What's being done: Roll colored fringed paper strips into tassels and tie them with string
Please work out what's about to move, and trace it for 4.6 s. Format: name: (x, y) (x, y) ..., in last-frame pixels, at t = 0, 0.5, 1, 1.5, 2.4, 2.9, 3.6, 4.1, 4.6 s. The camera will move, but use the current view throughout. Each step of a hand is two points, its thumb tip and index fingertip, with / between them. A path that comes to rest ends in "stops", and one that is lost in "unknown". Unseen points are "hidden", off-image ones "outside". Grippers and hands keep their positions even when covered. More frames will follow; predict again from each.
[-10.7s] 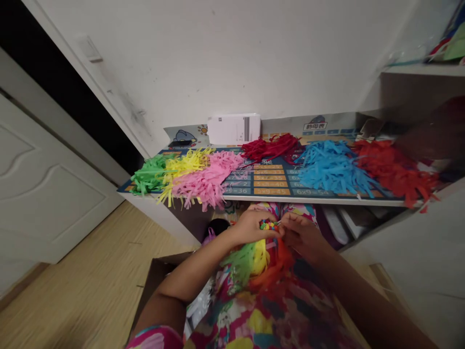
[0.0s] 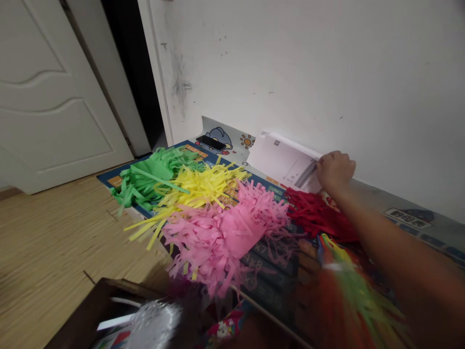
white printed cardboard envelope: (285, 163) (282, 164) (391, 70) outside outside outside outside outside outside
right hand: (319, 161)/(322, 161) (321, 167)/(319, 169) outside/(464, 239) outside outside outside outside outside unknown

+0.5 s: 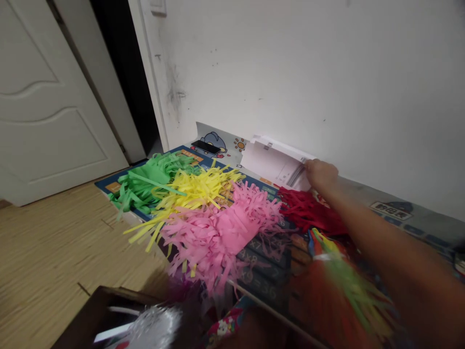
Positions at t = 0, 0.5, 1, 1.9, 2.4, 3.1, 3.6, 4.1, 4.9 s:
white printed cardboard envelope: (275, 166) (347, 85) outside outside outside outside outside outside outside
right hand: (310, 166)/(309, 169) (452, 230)/(419, 221) outside outside outside outside outside unknown

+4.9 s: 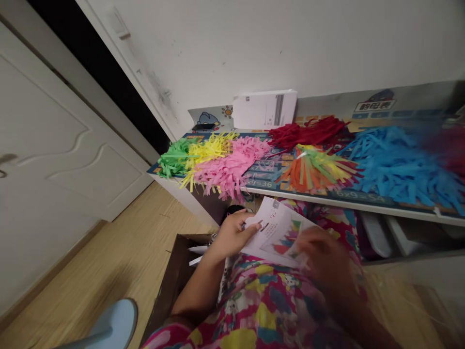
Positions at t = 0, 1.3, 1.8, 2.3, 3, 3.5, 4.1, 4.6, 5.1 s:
white printed cardboard envelope: (280, 234) (300, 261) (297, 261) (307, 268) (303, 261) (303, 259) (303, 267) (301, 266) (307, 260)
left hand: (263, 226)/(263, 231) (294, 324)/(327, 259) (301, 315)/(327, 266) (302, 334)/(333, 251) (309, 273)/(327, 248) (307, 267)/(333, 247) (318, 255)/(324, 237) (311, 254)/(329, 242) (301, 252)/(314, 234)
right hand: (310, 235)/(314, 239) (304, 273)/(305, 261) (305, 268)/(310, 267) (299, 276)/(309, 266) (300, 268)/(301, 254) (312, 265)/(309, 268) (311, 263)/(309, 272) (310, 263)/(309, 270) (318, 256)/(317, 255)

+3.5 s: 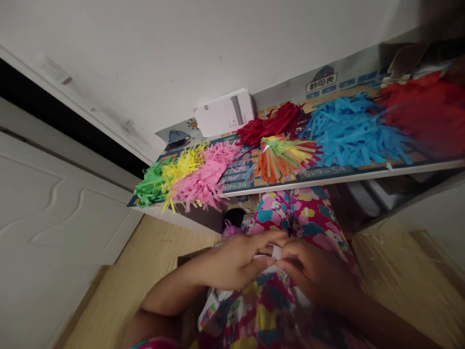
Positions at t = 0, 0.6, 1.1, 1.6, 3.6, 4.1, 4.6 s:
white printed cardboard envelope: (270, 255) (272, 263) (269, 263) (272, 256) (277, 237) (300, 234) (300, 235)
left hand: (272, 263)/(292, 236) (273, 251)/(283, 229) (265, 252)/(284, 234) (256, 253)/(269, 230) (262, 239)/(262, 235) (271, 244)/(265, 232) (266, 242)/(262, 234)
right hand: (282, 258)/(281, 262) (282, 256)/(284, 264) (279, 257)/(282, 263) (286, 247)/(286, 246) unknown

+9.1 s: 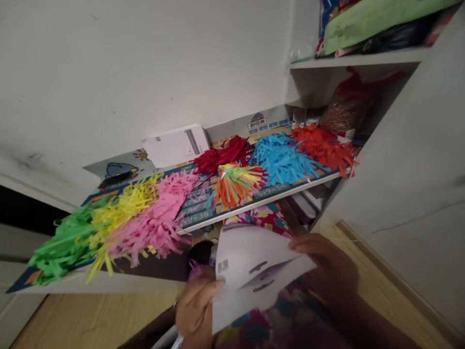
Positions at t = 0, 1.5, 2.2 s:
white printed cardboard envelope: (254, 271) (250, 250) (250, 250)
left hand: (214, 288)/(221, 282) (246, 294)/(243, 295) (253, 286)/(257, 290)
right hand: (304, 254)/(297, 252) (273, 286)/(275, 291) (266, 278)/(274, 294)

